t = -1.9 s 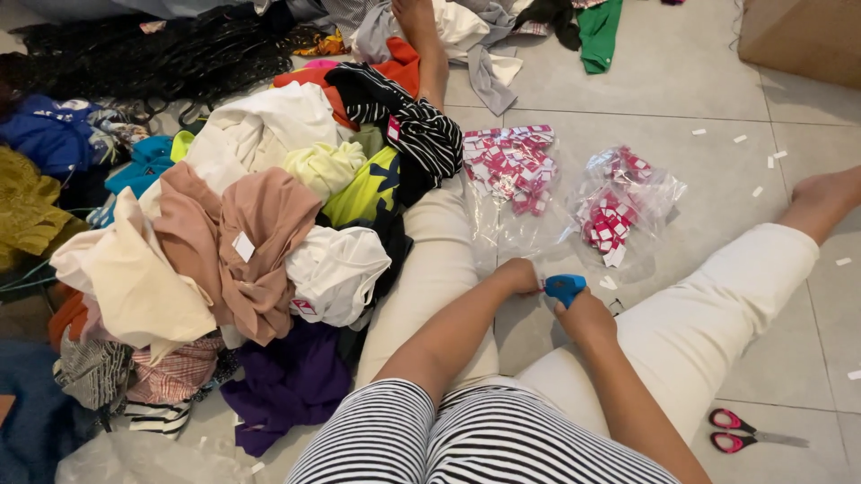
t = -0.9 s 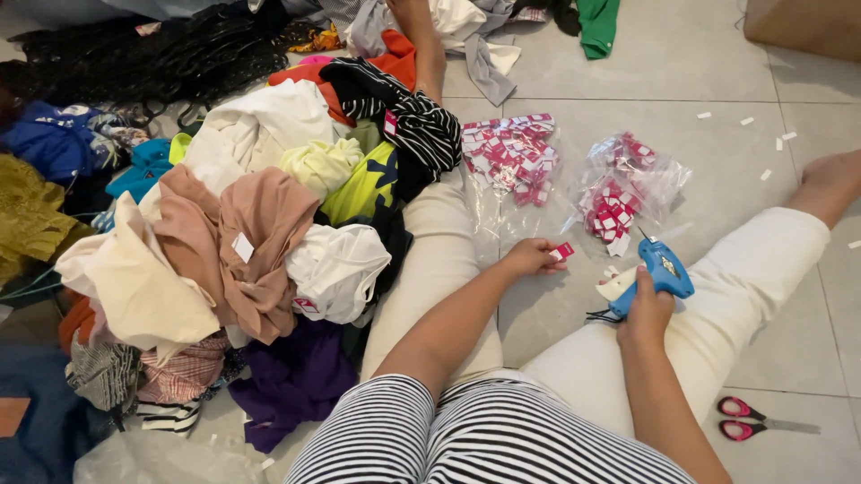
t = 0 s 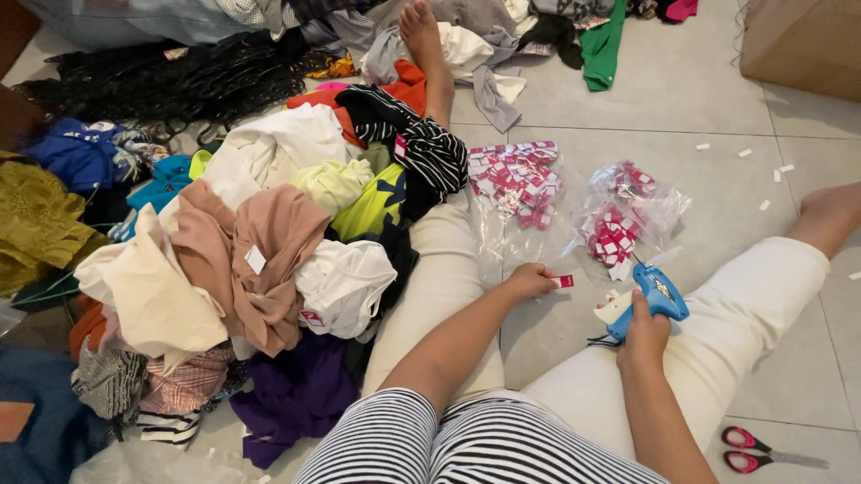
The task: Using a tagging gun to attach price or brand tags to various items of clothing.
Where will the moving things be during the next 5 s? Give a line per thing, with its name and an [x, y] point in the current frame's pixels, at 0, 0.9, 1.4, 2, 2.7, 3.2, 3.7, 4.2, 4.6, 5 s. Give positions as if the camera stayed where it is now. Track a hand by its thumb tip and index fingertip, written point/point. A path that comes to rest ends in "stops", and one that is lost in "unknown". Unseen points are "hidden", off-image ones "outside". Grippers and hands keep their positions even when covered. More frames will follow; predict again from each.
blue tagging gun: [655, 296] [651, 294] [650, 294] [647, 293] [646, 295] [646, 293] [645, 291] [642, 290] [632, 288] [670, 293]
small pink and white tag: [564, 281] [557, 288] [555, 291] [548, 286] [550, 286] [547, 291] [546, 296] [547, 288] [548, 296] hidden
left hand: [557, 287]/[555, 280] [551, 290]/[552, 289] [549, 293]/[552, 288] [547, 295]/[548, 289] [548, 288]/[547, 287] [549, 292]/[546, 291] [549, 291]/[548, 288] [544, 293]/[549, 289] [548, 296]/[548, 291] [545, 312]/[542, 314]
right hand: [636, 285]/[649, 296] [630, 282]/[646, 295] [627, 280]/[644, 294] [626, 287]/[644, 300] [625, 285]/[644, 298] [621, 280]/[643, 296] [622, 283]/[643, 295] [615, 278]/[635, 291] [605, 280]/[624, 289] [655, 286]/[656, 290]

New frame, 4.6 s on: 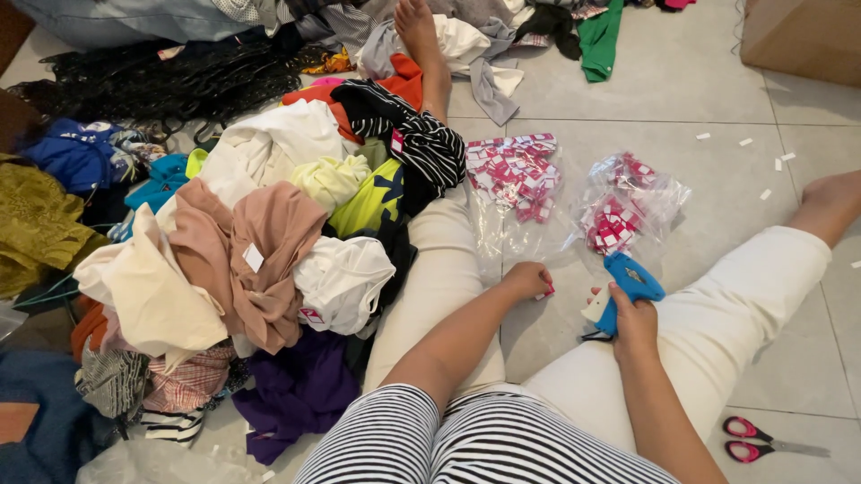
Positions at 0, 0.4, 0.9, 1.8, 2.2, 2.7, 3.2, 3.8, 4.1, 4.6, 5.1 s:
blue tagging gun: [631, 282] [669, 286] [676, 290] [658, 282] [655, 285] [653, 287] stops
left hand: [548, 291]/[548, 286] [545, 308]/[542, 310] [589, 251]/[568, 239] [523, 228]/[521, 210] [534, 244]/[517, 216] [532, 243]/[524, 244] [539, 243]/[531, 246] [540, 243]/[528, 247] [540, 245]/[531, 252] [544, 250]/[534, 247] [538, 272]/[535, 282]
right hand: [603, 274]/[623, 283] [654, 279]/[655, 283] [661, 281]/[662, 285] [642, 281]/[648, 278] [639, 283]/[649, 281] [636, 283]/[645, 283] stops

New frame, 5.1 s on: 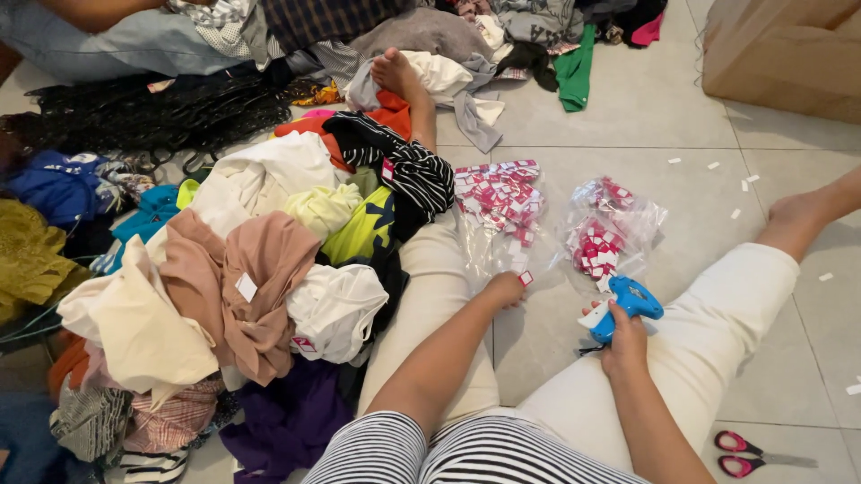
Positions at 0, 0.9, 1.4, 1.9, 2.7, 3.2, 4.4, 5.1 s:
blue tagging gun: [631, 300] [589, 289] [573, 296] [566, 300] [558, 306] [558, 307] [544, 309] [546, 308]
small pink and white tag: [525, 278] [529, 286] [532, 291] [524, 284] [528, 308] stops
left hand: [526, 289]/[523, 298] [524, 293]/[526, 289] [531, 296]/[525, 290] [526, 290]/[526, 285] [519, 304]/[518, 305] [520, 304]/[518, 304] [531, 302]/[520, 305] [532, 317]/[524, 316]
right hand: [615, 297]/[622, 297] [567, 299]/[583, 300] [562, 310]/[580, 303] [555, 315]/[572, 308] [553, 317]/[566, 315] [553, 319]/[568, 317] [545, 324]/[565, 311] [542, 324]/[564, 313]

